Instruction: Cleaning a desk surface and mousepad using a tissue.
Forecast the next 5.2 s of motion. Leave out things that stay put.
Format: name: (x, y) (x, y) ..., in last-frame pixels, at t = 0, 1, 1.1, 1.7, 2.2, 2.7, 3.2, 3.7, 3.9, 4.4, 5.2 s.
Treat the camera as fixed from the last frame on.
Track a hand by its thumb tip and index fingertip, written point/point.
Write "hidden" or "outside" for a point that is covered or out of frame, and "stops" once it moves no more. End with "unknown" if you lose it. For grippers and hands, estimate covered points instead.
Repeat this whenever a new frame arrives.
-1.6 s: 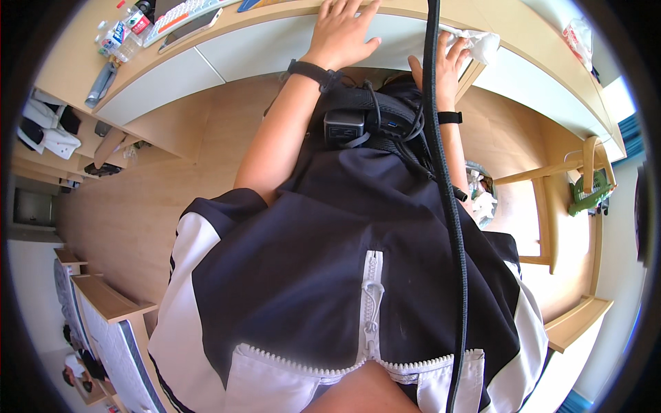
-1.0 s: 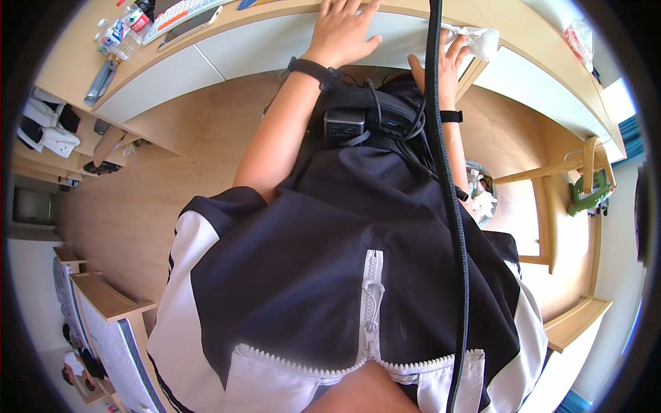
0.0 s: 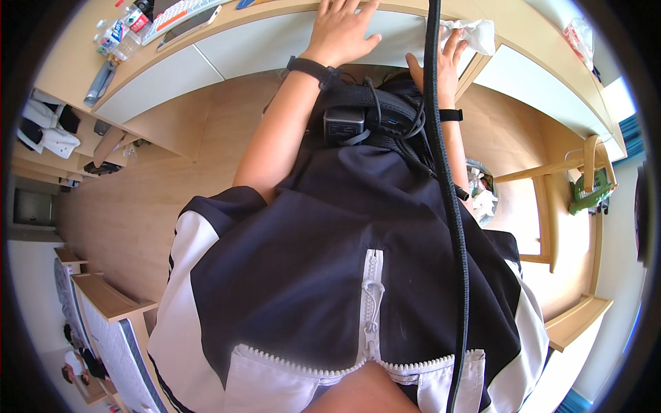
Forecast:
right hand: (408, 54)/(435, 24) (413, 54)/(444, 29) (412, 53)/(442, 29) (412, 54)/(446, 28) (413, 54)/(448, 28) (413, 55)/(447, 29) (411, 56)/(448, 29) (413, 55)/(447, 29) (410, 54)/(441, 27) (416, 55)/(450, 28) (405, 56)/(442, 28)

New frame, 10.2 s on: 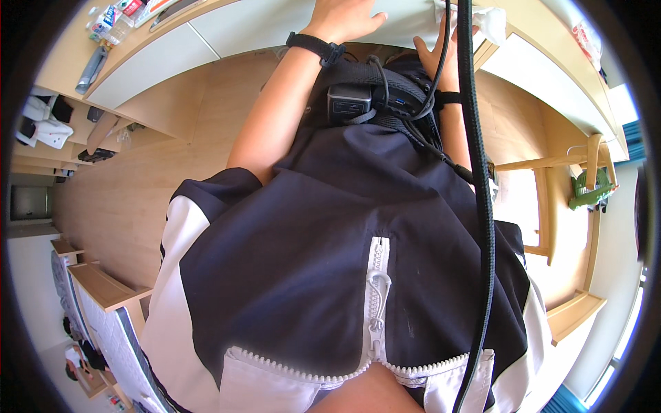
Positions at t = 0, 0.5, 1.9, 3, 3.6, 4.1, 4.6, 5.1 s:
crumpled white tissue: (484, 22) (485, 22) (486, 23) hidden (495, 30) (490, 21) (492, 27) (492, 21)

